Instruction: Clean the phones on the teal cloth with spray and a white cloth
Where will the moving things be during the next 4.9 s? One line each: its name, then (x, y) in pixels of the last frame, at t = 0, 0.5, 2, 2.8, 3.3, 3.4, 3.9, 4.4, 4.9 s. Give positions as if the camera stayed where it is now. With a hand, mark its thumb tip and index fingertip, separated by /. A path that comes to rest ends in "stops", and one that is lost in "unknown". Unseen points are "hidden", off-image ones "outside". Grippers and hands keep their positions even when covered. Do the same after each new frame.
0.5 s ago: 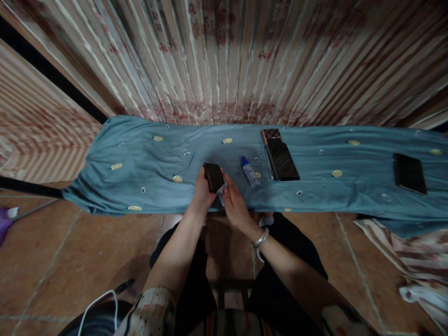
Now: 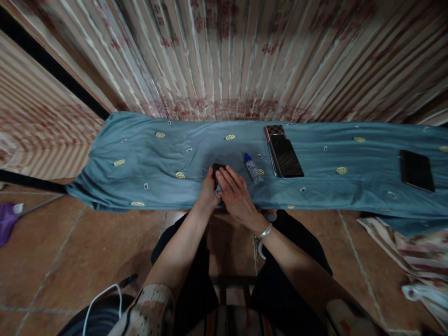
black flip phone: (218, 175) hidden (250, 189) (240, 185) (236, 176) (238, 176) (239, 184) (242, 184) (239, 177)
small white cloth: (218, 189) (224, 190) (269, 155) (253, 154) (244, 161) (249, 156) (251, 154) (251, 155) (255, 158)
right hand: (220, 191)/(214, 174) (224, 190)/(219, 173) (274, 153)/(278, 139) (249, 169)/(240, 157) (244, 174)/(235, 163) (249, 170)/(241, 158) (247, 170)/(237, 158) (253, 163)/(243, 152) (257, 160)/(252, 148)

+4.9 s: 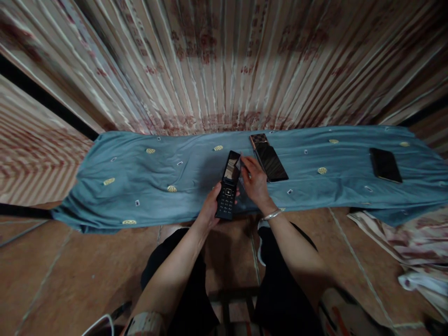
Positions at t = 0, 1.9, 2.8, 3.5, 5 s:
black flip phone: (229, 186) (220, 175) (209, 177) (211, 178) (205, 179)
small white cloth: (242, 166) (219, 177) (207, 190) (216, 186) (210, 199)
left hand: (221, 182)/(231, 181) (207, 177)/(219, 178) (201, 174)/(218, 175) (204, 177)/(215, 174) (195, 177)/(213, 173)
right hand: (244, 168)/(238, 158) (222, 195)/(208, 186) (212, 204)/(202, 193) (221, 192)/(213, 177) (216, 204)/(205, 190)

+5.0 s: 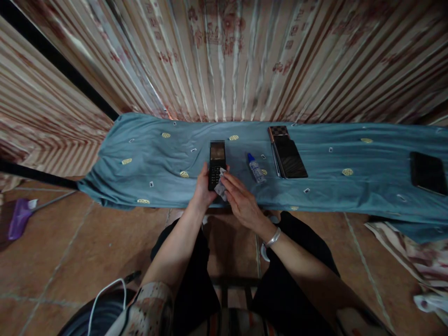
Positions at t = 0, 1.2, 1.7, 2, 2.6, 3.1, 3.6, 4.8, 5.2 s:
black flip phone: (217, 167) (221, 165) (240, 175) (245, 181) (243, 188) (232, 187) (238, 187) hidden (235, 185)
small white cloth: (221, 188) (232, 177) (249, 163) (259, 156) (250, 157) (238, 164) (247, 156) (233, 165) (244, 159)
left hand: (207, 164)/(226, 162) (214, 166)/(229, 163) (233, 173)/(244, 173) (238, 177)/(251, 182) (242, 181)/(248, 185) (226, 174)/(234, 174) (232, 176)/(244, 183) unknown
right hand: (227, 193)/(218, 177) (236, 182)/(231, 164) (250, 167)/(251, 151) (261, 161)/(263, 144) (256, 164)/(249, 148) (234, 180)/(224, 171) (254, 163)/(248, 147) (239, 179)/(228, 163) (249, 169)/(240, 151)

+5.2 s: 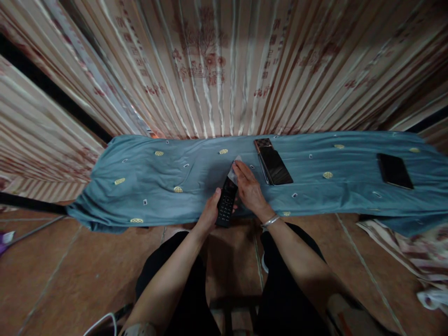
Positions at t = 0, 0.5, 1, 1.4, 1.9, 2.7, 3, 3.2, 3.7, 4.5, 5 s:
black flip phone: (227, 196) (218, 186) (217, 185) (222, 186) (218, 184) (214, 188) (204, 189) (201, 192) (190, 194) (205, 193) (210, 203)
small white cloth: (234, 171) (225, 177) (221, 184) (220, 187) (225, 189) (215, 193) (212, 194) (209, 195) (198, 196) (199, 187) (216, 171)
left hand: (220, 186)/(233, 194) (210, 179)/(224, 184) (210, 180)/(221, 181) (215, 181)/(225, 184) (210, 180)/(222, 183) (206, 184)/(216, 187) (195, 186)/(206, 188) (191, 188)/(204, 192) (182, 191)/(195, 194) (198, 191)/(206, 191) (205, 194)/(216, 197)
right hand: (240, 180)/(229, 164) (231, 187)/(220, 174) (227, 193)/(213, 183) (226, 193)/(213, 182) (231, 192)/(218, 183) (222, 199)/(207, 191) (219, 199)/(204, 194) (216, 200)/(202, 193) (206, 200)/(193, 193) (206, 200)/(192, 189) (221, 182)/(210, 167)

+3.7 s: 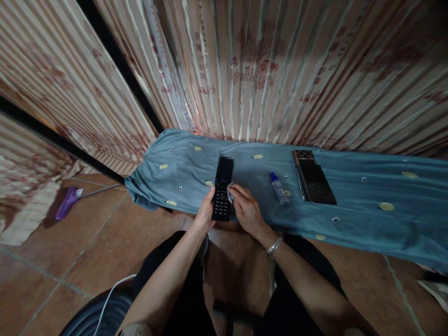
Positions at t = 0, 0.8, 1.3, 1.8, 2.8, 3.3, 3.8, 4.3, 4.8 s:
black flip phone: (223, 189) (236, 191) (240, 201) (242, 196) (232, 187) (220, 181) (226, 184) (227, 182) (237, 181)
small white cloth: (230, 192) (233, 183) (252, 172) (256, 173) (239, 190) (227, 205) (230, 200) (228, 200) (236, 189)
left hand: (216, 184)/(227, 189) (230, 187)/(237, 189) (238, 191)/(246, 197) (237, 187)/(245, 195) (225, 183)/(236, 184) (213, 179)/(225, 176) (216, 180)/(234, 181) (211, 174)/(230, 180) (230, 181)/(242, 182)
right hand: (237, 197)/(226, 187) (237, 198)/(227, 184) (255, 183)/(248, 166) (258, 180)/(255, 165) (241, 195)/(237, 181) (234, 209)/(224, 195) (235, 208)/(226, 200) (234, 210)/(223, 198) (242, 199)/(231, 185)

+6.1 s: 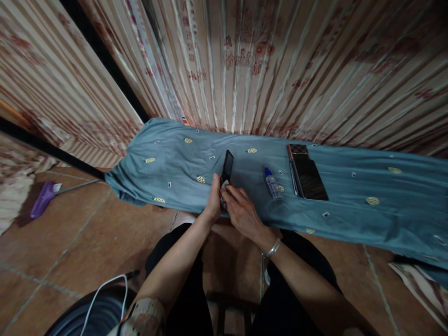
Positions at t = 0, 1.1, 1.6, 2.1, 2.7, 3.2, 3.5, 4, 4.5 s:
black flip phone: (225, 177) (226, 178) (223, 179) (220, 174) (235, 182) (244, 196) (247, 196) (245, 190) (235, 189)
small white cloth: (225, 189) (229, 187) (219, 193) (224, 191) (231, 179) (253, 166) (260, 166) (265, 171) (259, 179)
left hand: (215, 172)/(232, 177) (212, 174)/(233, 173) (209, 174)/(231, 174) (210, 171)/(229, 171) (227, 177)/(236, 177) (248, 193)/(248, 190) (252, 196)/(251, 191) (242, 184)/(251, 189) (227, 181)/(241, 184)
right hand: (229, 202)/(218, 190) (232, 195)/(225, 183) (223, 206)/(214, 194) (228, 200)/(218, 188) (236, 192)/(226, 179) (254, 177)/(247, 164) (265, 171)/(259, 158) (265, 167)/(261, 162) (260, 180)/(255, 172)

